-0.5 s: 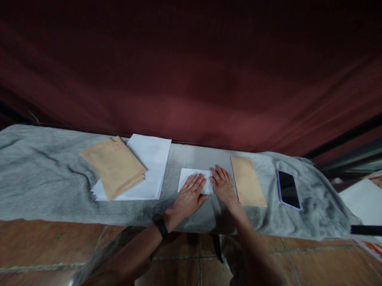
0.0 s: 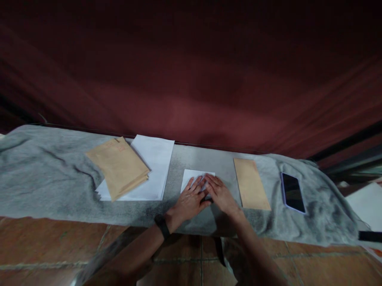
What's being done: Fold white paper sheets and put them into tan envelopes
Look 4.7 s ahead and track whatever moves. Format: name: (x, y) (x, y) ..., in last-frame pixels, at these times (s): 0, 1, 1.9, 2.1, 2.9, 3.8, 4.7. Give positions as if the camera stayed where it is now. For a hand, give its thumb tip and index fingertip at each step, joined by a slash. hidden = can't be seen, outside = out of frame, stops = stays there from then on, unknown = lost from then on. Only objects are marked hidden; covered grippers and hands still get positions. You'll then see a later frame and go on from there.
folded white paper sheet: (198, 183) (199, 183) (198, 183) (200, 182) (206, 180) (198, 176) (199, 181)
left hand: (210, 204)/(210, 189) (192, 181)/(188, 168) (187, 174)/(184, 167) unknown
right hand: (208, 185)/(204, 177) (212, 185)/(214, 173) (193, 199)/(198, 180) (194, 195)/(197, 179) (213, 177)/(210, 175) (212, 181)/(212, 171) (214, 184)/(215, 176)

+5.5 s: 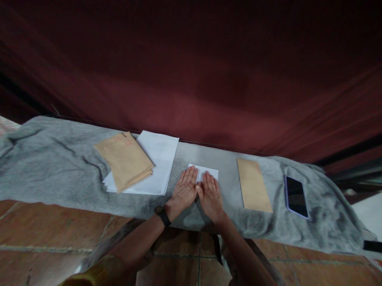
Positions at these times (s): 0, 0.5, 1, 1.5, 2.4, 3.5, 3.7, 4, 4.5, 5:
left hand: (195, 184)/(197, 170) (192, 182)/(189, 167) (214, 187)/(211, 173) (203, 178)/(199, 166) (197, 174)/(198, 166) (198, 185)/(197, 172) (195, 184)/(192, 170) (189, 182)/(188, 168) (204, 199)/(208, 185) (199, 197)/(197, 181)
right hand: (198, 187)/(203, 175) (208, 187)/(214, 174) (213, 189)/(213, 175) (212, 186)/(214, 175) (201, 186)/(200, 175) (204, 184)/(206, 172) (207, 183)/(210, 172) (212, 184)/(214, 173) (202, 194)/(202, 179) (205, 195)/(210, 180)

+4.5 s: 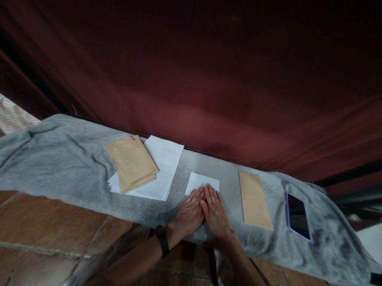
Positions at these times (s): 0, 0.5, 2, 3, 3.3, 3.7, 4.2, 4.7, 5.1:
folded white paper sheet: (202, 187) (203, 187) (203, 188) (211, 183) (205, 189) (203, 191) stops
left hand: (205, 209)/(210, 194) (200, 206)/(199, 189) (193, 183)/(190, 174) (200, 192)/(197, 177) (192, 194)/(190, 175) (187, 194)/(192, 181) (202, 203)/(209, 188) (196, 193)/(197, 180) (197, 193)/(191, 178)
right hand: (203, 203)/(204, 188) (206, 205)/(212, 190) (203, 203)/(207, 190) (218, 189)/(215, 186) (220, 195)/(221, 187) (216, 199)/(215, 189) (202, 195)/(203, 184) (202, 194)/(205, 184) (206, 194)/(213, 184)

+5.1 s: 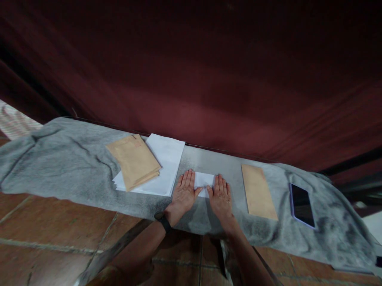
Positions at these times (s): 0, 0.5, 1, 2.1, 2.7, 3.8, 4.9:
left hand: (200, 188)/(194, 173) (200, 190)/(197, 176) (206, 202)/(205, 184) (202, 193)/(201, 181) (200, 189)/(203, 176) (206, 191)/(203, 178) (207, 199)/(210, 184)
right hand: (209, 188)/(215, 178) (211, 190)/(217, 178) (215, 191)/(218, 179) (212, 195)/(211, 185) (203, 187)/(205, 176) (212, 189)/(217, 177) (206, 192)/(208, 179)

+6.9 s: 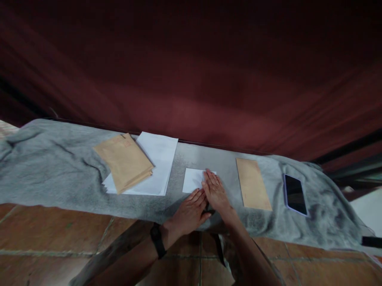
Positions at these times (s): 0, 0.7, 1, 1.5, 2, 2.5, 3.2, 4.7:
folded white paper sheet: (200, 182) (200, 181) (201, 181) (201, 182) (200, 181) (201, 181) (207, 175) (200, 184)
left hand: (211, 215)/(210, 197) (202, 191)/(200, 177) (198, 185)/(192, 171) (191, 183)/(187, 170) (186, 174)/(184, 168) (193, 178)/(194, 175) (196, 183)/(195, 170) (196, 193)/(198, 179)
right hand: (204, 184)/(204, 173) (205, 184)/(207, 172) (206, 184)/(210, 173) (215, 184)/(218, 173) (200, 192)/(202, 178) (195, 195)/(202, 177) (216, 178)/(213, 176) (200, 190)/(202, 177)

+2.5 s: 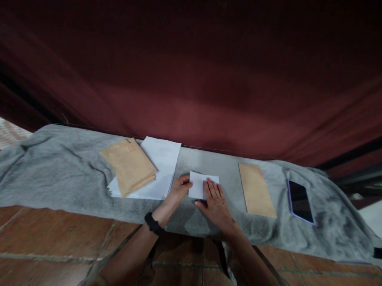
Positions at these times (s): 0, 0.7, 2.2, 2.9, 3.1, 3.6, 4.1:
folded white paper sheet: (204, 186) (210, 180) (203, 188) stops
tan envelope: (128, 167) (128, 167) (128, 167) (126, 164) (128, 166) (179, 180) (194, 194)
left hand: (196, 183)/(197, 180) (199, 188)/(198, 175) (198, 198)/(201, 184) (143, 181)/(145, 179) (146, 178)/(150, 176) (199, 200)/(205, 197) (200, 218)/(208, 181)
right hand: (198, 200)/(204, 182) (219, 183)/(216, 181) (203, 195)/(204, 182) (202, 195)/(205, 182) (202, 195)/(205, 182) (205, 189)/(199, 187) (219, 203)/(213, 199)

